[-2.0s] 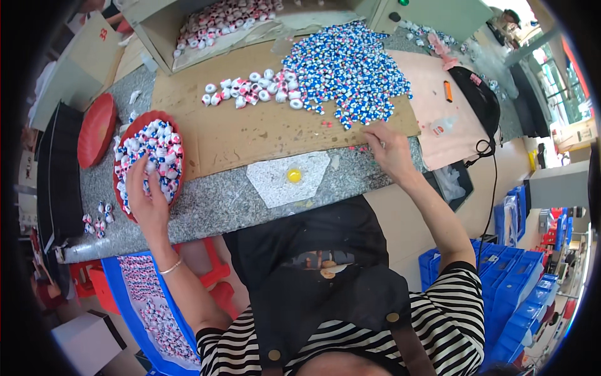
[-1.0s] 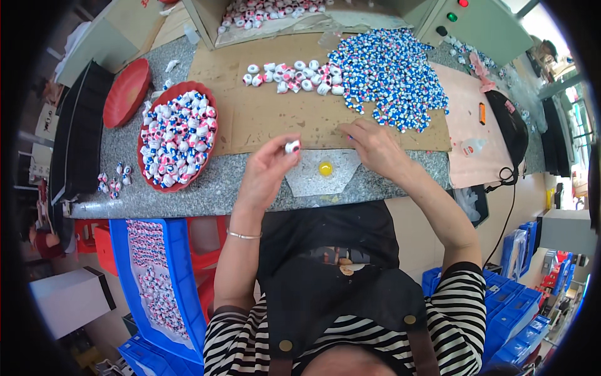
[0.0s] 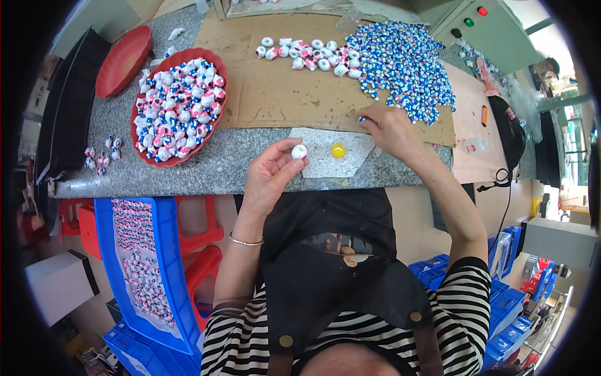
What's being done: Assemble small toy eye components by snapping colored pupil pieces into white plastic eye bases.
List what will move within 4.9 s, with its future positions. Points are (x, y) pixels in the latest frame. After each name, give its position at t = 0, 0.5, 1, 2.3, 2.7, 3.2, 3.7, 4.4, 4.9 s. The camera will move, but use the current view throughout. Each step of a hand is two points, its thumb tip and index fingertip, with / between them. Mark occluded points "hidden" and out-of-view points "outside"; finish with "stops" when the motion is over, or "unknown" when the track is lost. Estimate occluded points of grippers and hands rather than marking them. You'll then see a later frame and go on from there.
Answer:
small clear glue bottle: (476, 145) (476, 145) (476, 145) (476, 145) (476, 149) (376, 158) (361, 153) (360, 152) (462, 148)
white and pink toy base: (299, 151) (296, 156) (333, 165) hidden hidden hidden hidden hidden hidden
small blue toy piece: (362, 119) (354, 137) (344, 160) hidden hidden hidden hidden hidden hidden
left hand: (299, 163)/(299, 142) (300, 166)/(297, 147) (329, 174)/(336, 154) (160, 108)/(151, 93) (217, 147)/(216, 133) (242, 155)/(241, 143) (248, 155)/(247, 146) (248, 155)/(246, 146) (234, 158)/(234, 148)
right hand: (363, 126)/(360, 119) (348, 157)/(340, 150) (347, 164)/(341, 160) (469, 151)/(486, 153) (462, 145)/(467, 137) (374, 170)/(376, 149) (371, 164)/(367, 144) (371, 162)/(367, 143) (446, 148)/(454, 140)

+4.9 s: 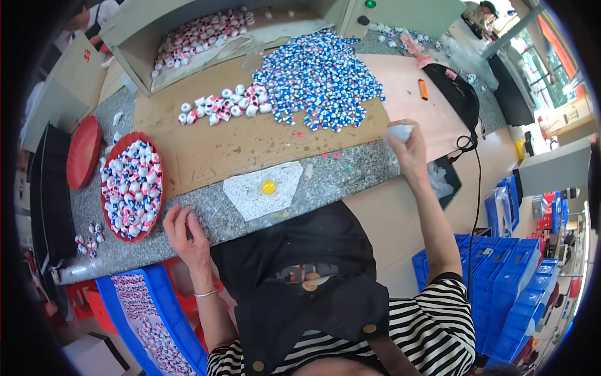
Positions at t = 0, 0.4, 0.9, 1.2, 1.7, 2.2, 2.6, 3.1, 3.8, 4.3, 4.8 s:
small clear glue bottle: (399, 133) (420, 126) stops
white and pink toy base: hidden hidden hidden hidden (243, 127) (227, 206) (238, 204) (269, 198) (140, 183) hidden hidden
small blue toy piece: hidden hidden (361, 121) (310, 140) (297, 144) (290, 159) (284, 172) (276, 191) (143, 176) hidden hidden
small blue toy piece: hidden hidden hidden hidden hidden hidden hidden hidden hidden (318, 127) (313, 143)
left hand: (190, 216)/(187, 208) (207, 181)/(204, 170) (267, 110)/(272, 104) (260, 119)/(269, 107) (244, 132)/(245, 117) (230, 211)/(230, 193) (245, 213)/(236, 194) (268, 205)/(263, 188) (143, 190)/(135, 174) (238, 117)/(238, 110) (243, 104)/(245, 98)
right hand: (387, 139)/(393, 128) (408, 137)/(420, 130) (359, 125)/(361, 119) (315, 142)/(309, 135) (298, 148)/(298, 143) (286, 180)/(279, 174) (287, 181)/(276, 178) (279, 194)/(277, 193) (316, 129)/(311, 123) (320, 128)/(318, 125) (319, 145)/(314, 141)

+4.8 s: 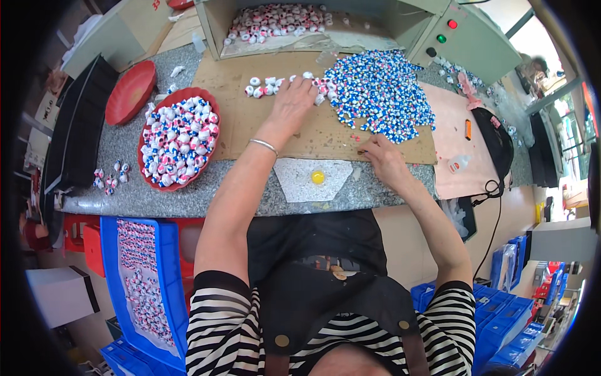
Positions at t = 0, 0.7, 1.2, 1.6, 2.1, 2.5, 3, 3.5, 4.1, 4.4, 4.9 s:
white and pink toy base: hidden (265, 175) (271, 184) (297, 182) (314, 199) (238, 152) hidden hidden hidden hidden hidden
small blue toy piece: (362, 152) (338, 146) (330, 160) (323, 174) (322, 198) (246, 145) hidden hidden hidden hidden hidden
white and pink toy base: hidden hidden hidden hidden hidden hidden hidden (284, 169) (281, 185) (300, 181) (310, 195)
small blue toy piece: hidden hidden hidden hidden hidden hidden hidden (345, 154) (331, 167) (323, 175) (317, 192)
left hand: (306, 98)/(310, 94) (263, 178)/(265, 161) (272, 192)/(271, 172) (301, 193)/(296, 176) (314, 202)/(325, 193) (243, 161)/(243, 145) (280, 108)/(279, 100) (282, 178)/(287, 155) (284, 195)/(281, 176) (300, 192)/(298, 175) (308, 197)/(320, 188)
right hand: (366, 156)/(363, 151) (341, 151)/(337, 145) (331, 181)/(323, 175) (329, 180)/(325, 172) (327, 203)/(320, 195) (343, 148)/(342, 141) (352, 136)/(347, 131) (350, 157)/(349, 151) (334, 183)/(322, 175) (331, 179)/(328, 174) (321, 197)/(319, 192)

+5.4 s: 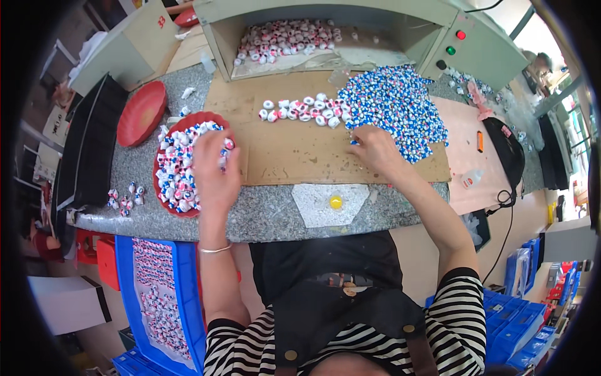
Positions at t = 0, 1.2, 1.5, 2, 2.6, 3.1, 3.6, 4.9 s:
white and pink toy base: hidden (291, 214) (294, 215) (332, 212) (329, 209) (342, 216) (218, 182) hidden
small blue toy piece: (354, 142) (349, 196) (346, 200) (340, 206) (337, 208) (350, 211) hidden hidden
left hand: (235, 154)/(228, 134) (293, 221)/(290, 200) (297, 225)/(295, 205) (331, 217)/(329, 204) (331, 217)/(335, 199) (337, 220)/(335, 205) (220, 188)/(216, 176) (310, 162)/(308, 151)
right hand: (352, 148)/(357, 142) (355, 198)/(353, 192) (347, 203)/(338, 197) (345, 208)/(340, 206) (340, 215)/(334, 203) (345, 180)/(343, 177) (396, 176)/(394, 175) (353, 143)/(347, 137)

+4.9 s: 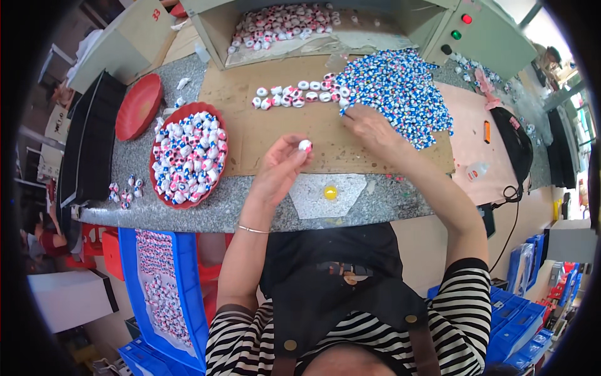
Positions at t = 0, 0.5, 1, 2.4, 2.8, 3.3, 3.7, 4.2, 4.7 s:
white and pink toy base: (305, 146) (301, 176) (292, 187) (327, 211) (237, 170) hidden hidden hidden hidden
small blue toy piece: (343, 113) hidden hidden (333, 210) (244, 164) hidden hidden hidden hidden
white and pink toy base: (266, 103) (266, 103) (266, 103) (266, 103) (266, 103) (266, 103) (271, 122) (278, 149) (295, 186)
left hand: (306, 150)/(305, 138) (293, 182)/(299, 165) (287, 195)/(290, 178) (323, 213)/(334, 202) (236, 179)/(240, 163) (183, 155)/(184, 144) (263, 108)/(264, 96) (274, 151)/(275, 137) (288, 192)/(291, 172)
right hand: (355, 129)/(348, 122) (359, 159)/(354, 152) (366, 164)/(366, 160) (338, 211)/(328, 207) (376, 155)/(373, 146) (391, 142)/(388, 138) (378, 159)/(373, 149) (378, 158)/(374, 151) (378, 166)/(371, 156)

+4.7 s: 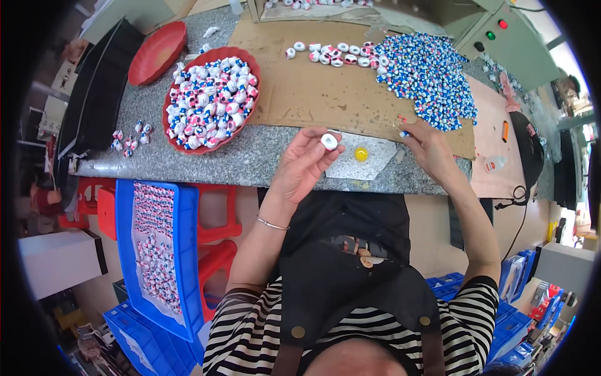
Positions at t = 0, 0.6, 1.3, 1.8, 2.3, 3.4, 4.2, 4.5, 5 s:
white and pink toy base: (329, 141) (316, 152) (321, 154) (342, 159) (350, 175) hidden hidden hidden hidden
small blue toy piece: (405, 133) hidden hidden (368, 152) (358, 174) hidden hidden hidden hidden
white and pink toy base: (290, 54) (290, 54) (290, 54) (290, 54) (290, 54) (319, 80) (316, 162) (337, 161) (354, 177)
small blue toy piece: hidden hidden hidden hidden hidden (406, 133) (381, 145) (369, 151) (365, 177)
left hand: (320, 147)/(325, 128) (313, 160)/(316, 141) (322, 165)/(321, 144) (342, 170)/(342, 152) (346, 174)/(360, 168) (318, 84)/(319, 74) (320, 173)/(316, 153) (338, 172)/(334, 153) (354, 177)/(366, 172)
right hand: (407, 139)/(402, 128) (385, 132)/(386, 128) (376, 158)/(367, 150) (372, 156)/(367, 153) (362, 178)/(357, 170) (410, 135)/(409, 128) (369, 158)/(364, 151) (373, 158)/(371, 150) (368, 183)/(365, 174)

